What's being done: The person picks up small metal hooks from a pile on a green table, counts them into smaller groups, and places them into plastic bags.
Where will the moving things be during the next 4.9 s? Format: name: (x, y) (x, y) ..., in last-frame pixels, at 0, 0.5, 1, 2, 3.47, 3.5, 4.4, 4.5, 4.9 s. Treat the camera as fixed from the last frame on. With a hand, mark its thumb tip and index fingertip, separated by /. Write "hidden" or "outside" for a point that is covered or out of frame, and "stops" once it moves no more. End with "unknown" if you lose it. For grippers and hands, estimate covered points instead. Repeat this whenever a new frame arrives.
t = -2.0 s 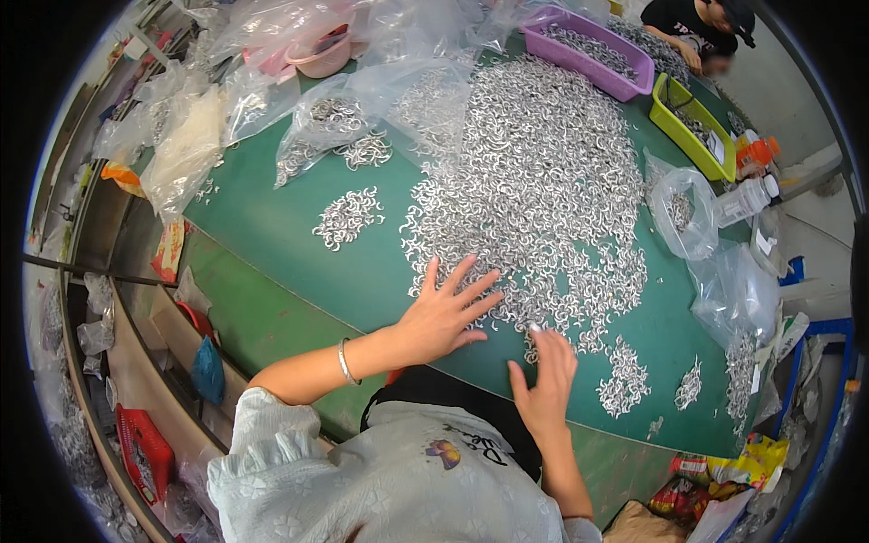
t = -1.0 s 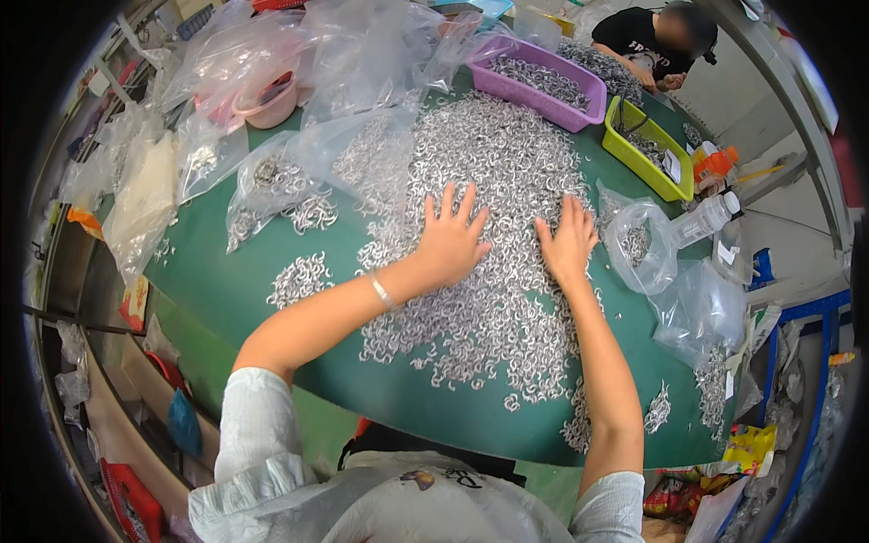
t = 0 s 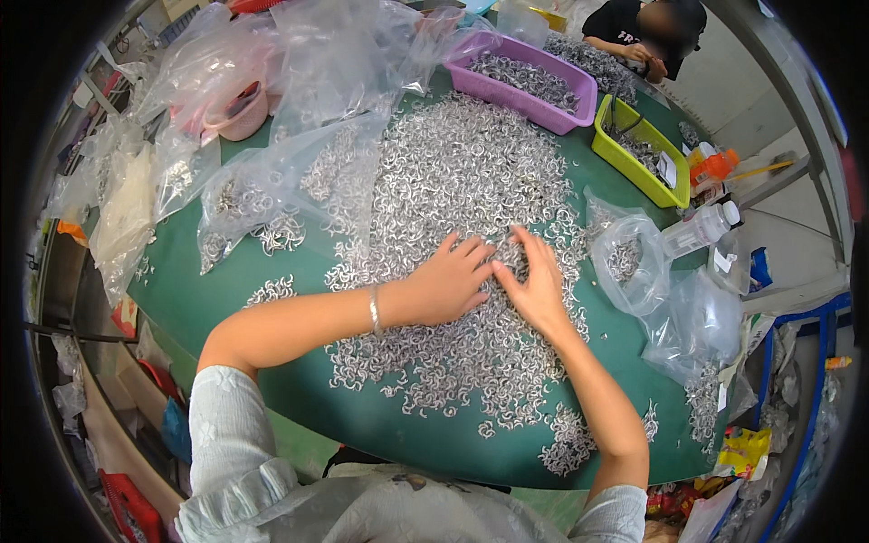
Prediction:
small silver metal hook: hidden hidden hidden hidden (528, 420) (537, 421) (669, 426) (670, 425) hidden
left hand: (482, 298)/(492, 266) (433, 350)/(450, 330) (454, 352)/(470, 325) (458, 357)/(463, 351) (523, 426)/(532, 415) (529, 424)/(539, 411) (461, 380)/(490, 351) (456, 386)/(480, 345) (454, 381)/(481, 349)
right hand: (495, 264)/(517, 226) (454, 363)/(463, 313) (463, 379)/(480, 337) (493, 420)/(502, 402) (537, 431)/(554, 413) (547, 431)/(563, 414) (674, 427)/(684, 425) (674, 433)/(686, 431) (670, 423)/(679, 419)

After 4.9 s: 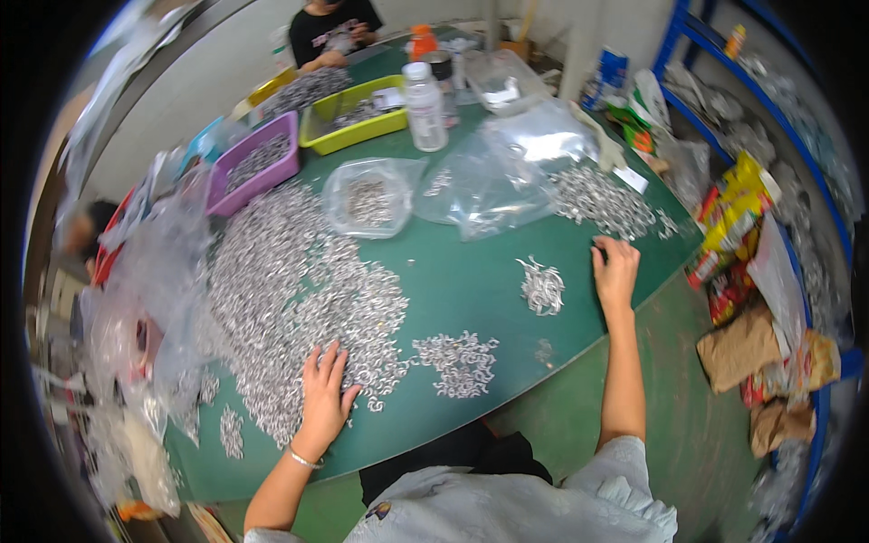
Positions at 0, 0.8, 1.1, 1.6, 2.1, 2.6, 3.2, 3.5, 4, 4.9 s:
handful of silver metal hooks: hidden hidden hidden hidden hidden hidden (346, 390) (362, 415) stops
small silver metal hook: hidden (392, 353) (510, 279) hidden hidden hidden hidden hidden hidden hidden
left hand: (354, 389)/(343, 354) (389, 367)/(409, 366) (399, 381)/(406, 365) (354, 398)/(342, 368) (329, 394)/(322, 376) (365, 387)/(360, 377) (329, 374)/(341, 373) (356, 395)/(367, 396) (361, 369)/(355, 362) (348, 388)/(364, 399)
right hand: (596, 251)/(598, 239) (399, 359)/(394, 339) (518, 281)/(520, 270) (552, 265)/(559, 238) (389, 396)/(371, 369) (396, 358)/(382, 347) (341, 354)/(326, 339) (368, 296)/(354, 282) (388, 305)/(373, 289) (333, 375)/(313, 359)

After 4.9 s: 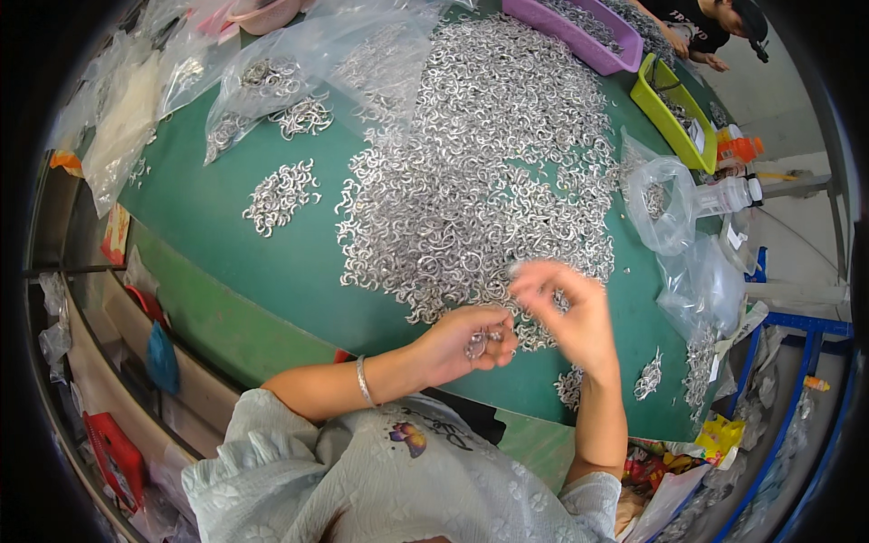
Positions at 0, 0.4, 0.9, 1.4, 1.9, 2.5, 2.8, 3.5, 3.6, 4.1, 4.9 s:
handful of silver metal hooks: (479, 342) (465, 371) (460, 363) (455, 355) (450, 347) hidden hidden hidden hidden hidden (421, 294)
left hand: (497, 304)/(508, 334) (490, 338)/(506, 344) (477, 320)/(487, 304) (483, 293)/(487, 295) (472, 314)/(473, 339) (468, 333)/(481, 327) (434, 280)/(434, 258) (440, 300)/(437, 283) (441, 300)/(438, 283) (433, 299)/(428, 293) (436, 288)/(438, 282)
right hand: (520, 293)/(522, 259) (548, 276)/(544, 243) (529, 297)/(536, 266) (542, 295)/(548, 268) (489, 296)/(506, 243) (498, 267)/(495, 236) (490, 272)/(485, 239) (505, 292)/(508, 260) (505, 291)/(509, 262) (526, 284)/(524, 264) (539, 289)/(539, 270)

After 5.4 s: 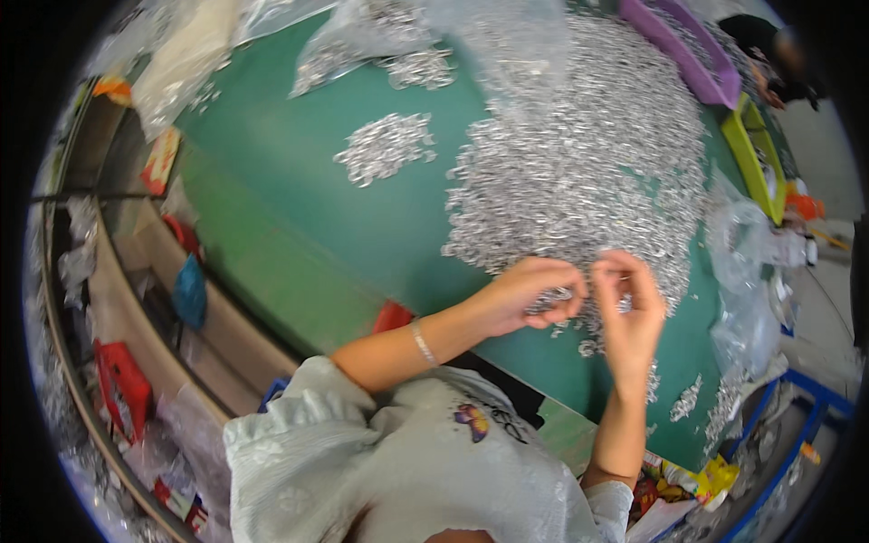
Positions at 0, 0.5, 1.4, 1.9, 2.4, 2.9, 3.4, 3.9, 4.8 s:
handful of silver metal hooks: (550, 299) (506, 261) (466, 320) (491, 269) (514, 221) (528, 200) (542, 180) hidden hidden
left hand: (573, 269)/(582, 294) (521, 207)/(522, 257) (476, 285)/(494, 281) (539, 207)/(536, 197) (539, 198)/(539, 210) (565, 190)/(549, 194) (565, 193)/(560, 198) (511, 261)/(503, 245) (514, 252)/(506, 249)
right hand: (595, 277)/(602, 250) (584, 266)/(587, 245) (536, 299)/(555, 258) (580, 234)/(592, 211) (586, 221)/(590, 197) (594, 215)/(601, 196) (604, 227)/(611, 208) (613, 242)/(615, 224) (595, 253)/(594, 223)

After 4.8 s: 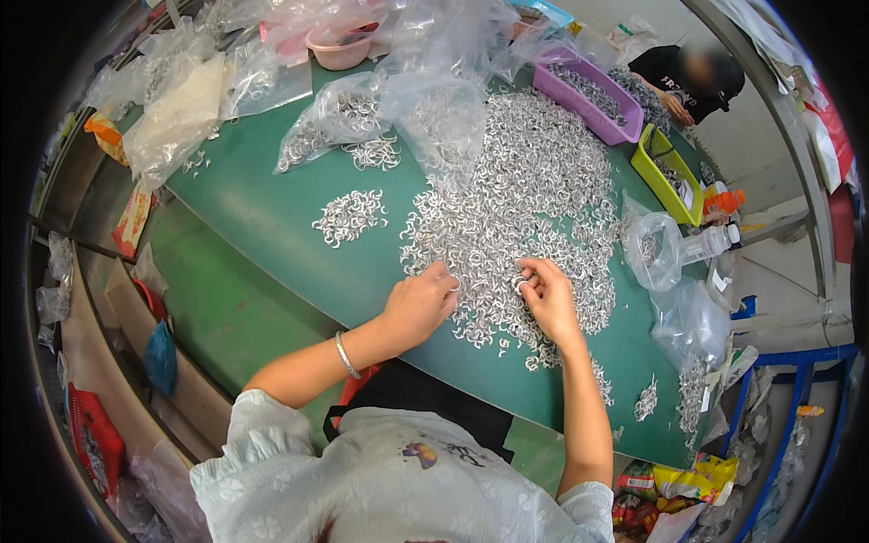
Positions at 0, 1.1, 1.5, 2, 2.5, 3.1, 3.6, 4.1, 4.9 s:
handful of silver metal hooks: hidden (501, 314) (503, 322) (510, 323) (403, 225) hidden hidden hidden hidden
left hand: (455, 292)/(448, 291) (518, 326)/(514, 319) (506, 294)/(516, 311) (508, 289)/(526, 296) (393, 195)/(406, 194) (367, 96)/(365, 95) (339, 111)/(343, 94) (374, 182)/(353, 202) (336, 266)/(332, 292)
right hand: (524, 286)/(518, 261) (508, 324)/(509, 287) (512, 327)/(516, 291) (518, 321)/(522, 287) (493, 336)/(495, 314) (477, 339)/(473, 330) (480, 341)/(476, 334) (467, 338)/(466, 329) (428, 352)/(425, 337)

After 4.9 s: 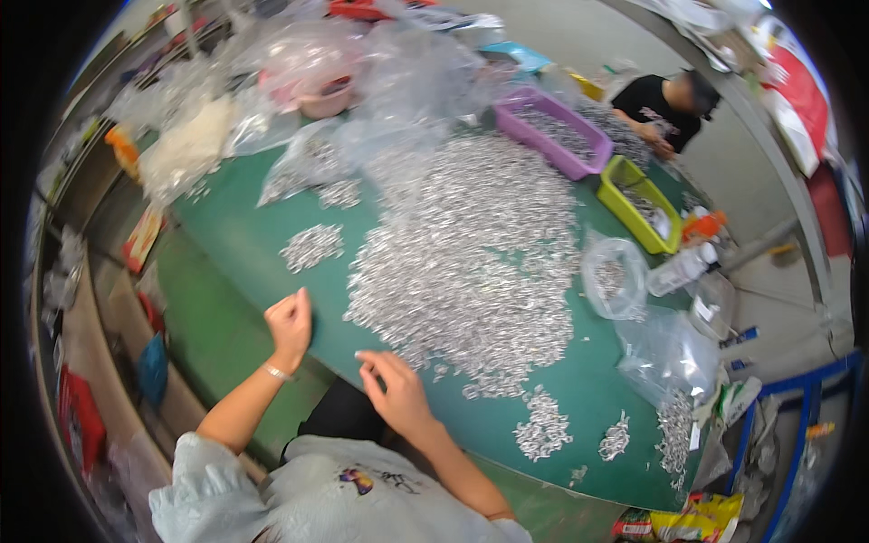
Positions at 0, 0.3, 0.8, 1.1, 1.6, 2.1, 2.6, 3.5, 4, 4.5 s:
left hand: (300, 290)/(295, 314) (279, 317)/(289, 335) (312, 357)/(316, 361) (314, 346)/(314, 347) (311, 318)/(306, 318) (306, 310)/(301, 313) (306, 304)/(305, 305) (354, 362)/(348, 357) (411, 363)/(435, 330) (459, 320)/(476, 288)
right hand: (367, 372)/(364, 357) (272, 312)/(257, 294) (228, 273)/(213, 242) (234, 277)/(222, 235) (246, 271)/(239, 233) (250, 265)/(245, 229) (233, 279)/(231, 239) (387, 364)/(396, 337) (448, 367)/(453, 340) (506, 330)/(508, 302)

